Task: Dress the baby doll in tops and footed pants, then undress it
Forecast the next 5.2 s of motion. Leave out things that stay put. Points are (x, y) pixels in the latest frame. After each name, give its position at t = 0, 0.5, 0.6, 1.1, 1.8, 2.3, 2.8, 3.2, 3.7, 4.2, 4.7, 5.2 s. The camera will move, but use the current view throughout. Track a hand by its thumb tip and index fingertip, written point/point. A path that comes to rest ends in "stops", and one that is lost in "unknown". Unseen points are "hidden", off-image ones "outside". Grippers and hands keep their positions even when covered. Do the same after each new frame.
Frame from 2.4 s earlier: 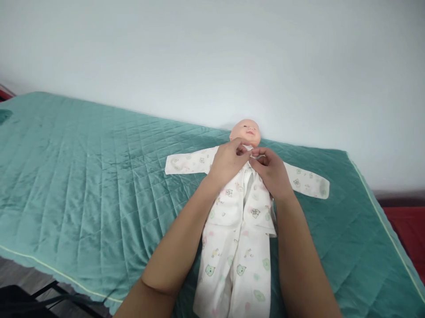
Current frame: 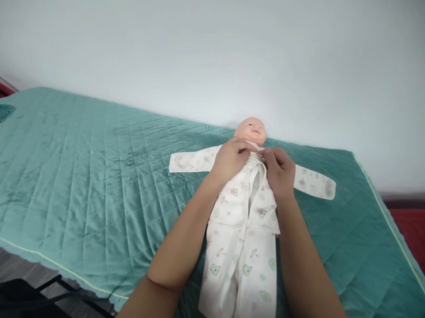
left hand: (247, 151)/(258, 152) (248, 150)/(256, 150) (247, 150)/(256, 148) (248, 162)/(253, 165) (256, 168)/(257, 172) (254, 167)/(257, 169) (252, 169)/(256, 169) (253, 169)/(256, 161) (251, 180)/(252, 184) (250, 196)/(248, 197) (255, 196)/(255, 192) (254, 196)/(251, 184)
right hand: (267, 149)/(259, 157) (263, 151)/(255, 157) (263, 152)/(255, 158) (256, 176)/(262, 173) (258, 174)/(261, 174) (263, 173)/(262, 169) (255, 179)/(256, 169) (252, 181)/(254, 167) (256, 199)/(261, 198) (263, 201)/(271, 207) (261, 199)/(258, 194) (257, 200)/(256, 193)

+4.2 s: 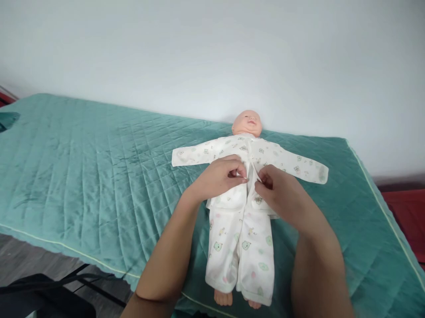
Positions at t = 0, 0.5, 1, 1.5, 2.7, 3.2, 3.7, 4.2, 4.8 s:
left hand: (247, 180)/(246, 181) (251, 178)/(251, 176) (251, 179)/(248, 169) (250, 181)/(249, 171) (217, 159)/(218, 164) (215, 156)/(217, 158) (210, 153)/(212, 153) (175, 167)/(178, 152) (171, 164)/(177, 152)
right hand: (259, 184)/(266, 188) (256, 180)/(254, 178) (254, 182)/(252, 178) (248, 186)/(249, 178) (254, 186)/(260, 161) (271, 234)/(269, 211) (272, 223)/(271, 215) (310, 181)/(323, 167) (305, 186)/(316, 176)

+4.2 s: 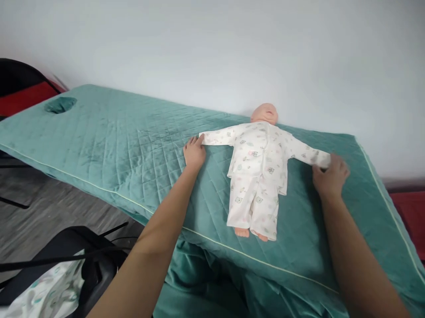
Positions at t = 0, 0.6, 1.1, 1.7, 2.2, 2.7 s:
left hand: (200, 146)/(203, 135) (198, 143)/(202, 134) (199, 145)/(202, 138) (199, 146)/(202, 137) (200, 147)/(202, 137) (194, 156)/(193, 144)
right hand: (315, 164)/(328, 154) (310, 170)/(321, 163) (311, 170)/(324, 164) (311, 169)/(320, 164) (311, 170)/(319, 165) (289, 182)/(290, 163)

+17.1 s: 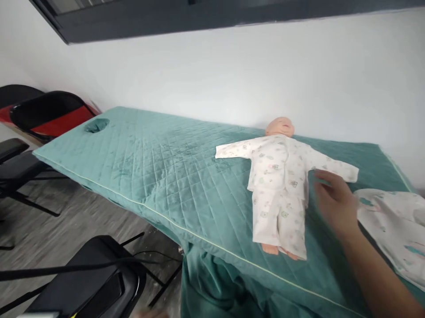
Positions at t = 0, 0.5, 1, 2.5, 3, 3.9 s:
right hand: (315, 184)/(313, 175) (286, 151)/(286, 142) (284, 149)/(283, 143) (286, 159)/(290, 151) (290, 160)/(287, 152) (288, 160)/(286, 152)

